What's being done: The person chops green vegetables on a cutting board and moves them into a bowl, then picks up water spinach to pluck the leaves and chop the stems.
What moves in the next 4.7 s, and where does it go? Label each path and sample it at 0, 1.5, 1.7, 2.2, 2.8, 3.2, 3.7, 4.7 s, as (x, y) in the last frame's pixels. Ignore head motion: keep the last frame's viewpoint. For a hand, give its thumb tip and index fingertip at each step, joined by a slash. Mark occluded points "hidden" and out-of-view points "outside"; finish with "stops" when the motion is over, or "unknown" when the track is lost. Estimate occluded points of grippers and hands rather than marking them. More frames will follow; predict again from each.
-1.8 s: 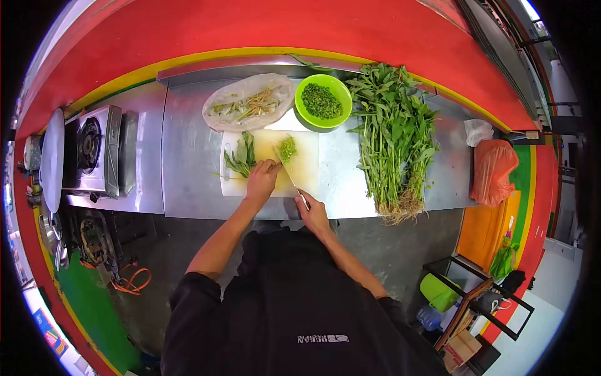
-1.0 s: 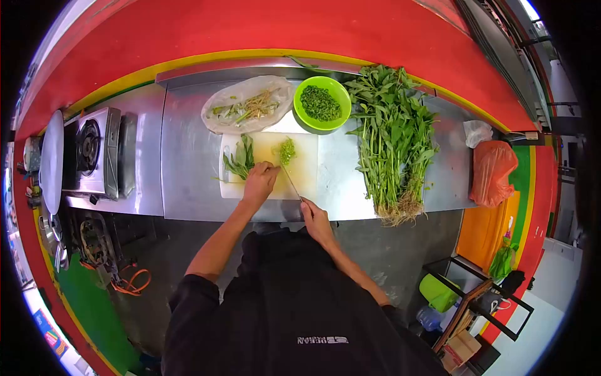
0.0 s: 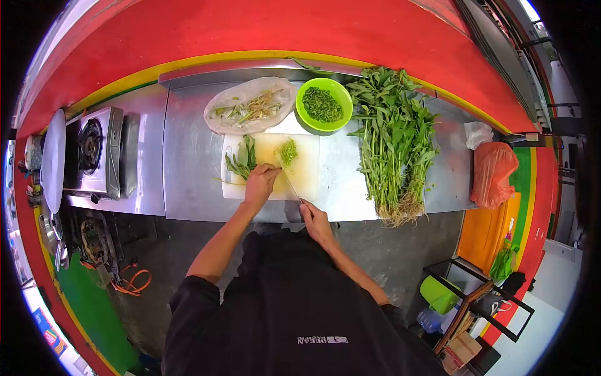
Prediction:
kitchen knife: (293, 187) (301, 181) (302, 182) (297, 181) (303, 177) (307, 179) (312, 181) (303, 193)
long thin water spinach stem: (242, 184) (197, 183) (206, 193) (226, 214) (245, 204) (246, 194) stops
left hand: (277, 172)/(280, 168) (199, 182)/(196, 176) (166, 189)/(161, 189) (258, 184)/(255, 180) (284, 181)/(291, 164) (281, 174)/(291, 155) (287, 174)/(286, 152) (276, 172)/(278, 168)
right hand: (302, 203)/(302, 196) (309, 196)/(303, 200) (311, 198)/(306, 197) (310, 199)/(309, 187) (318, 196)/(315, 184) (319, 198)/(318, 186) (324, 204)/(325, 191) (316, 215)/(315, 203)

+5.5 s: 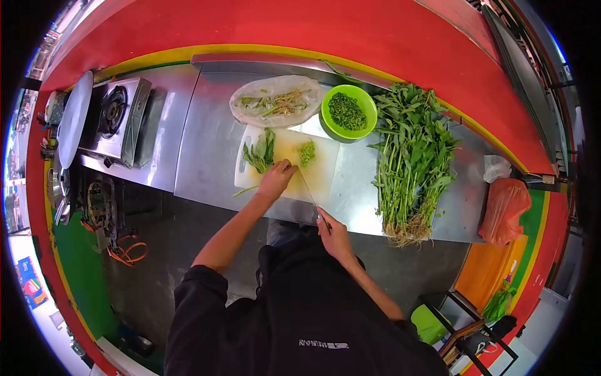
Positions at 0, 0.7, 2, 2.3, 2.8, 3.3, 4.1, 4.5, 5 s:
kitchen knife: (311, 196) (309, 192) (307, 189) (307, 188) (306, 187) (307, 187) (306, 184) stops
right hand: (319, 217)/(318, 208) (316, 213)/(316, 204) (313, 209)/(314, 198) (312, 205)/(312, 195) (312, 204)/(312, 193) (312, 202)/(313, 191) (310, 199)/(310, 189) stops

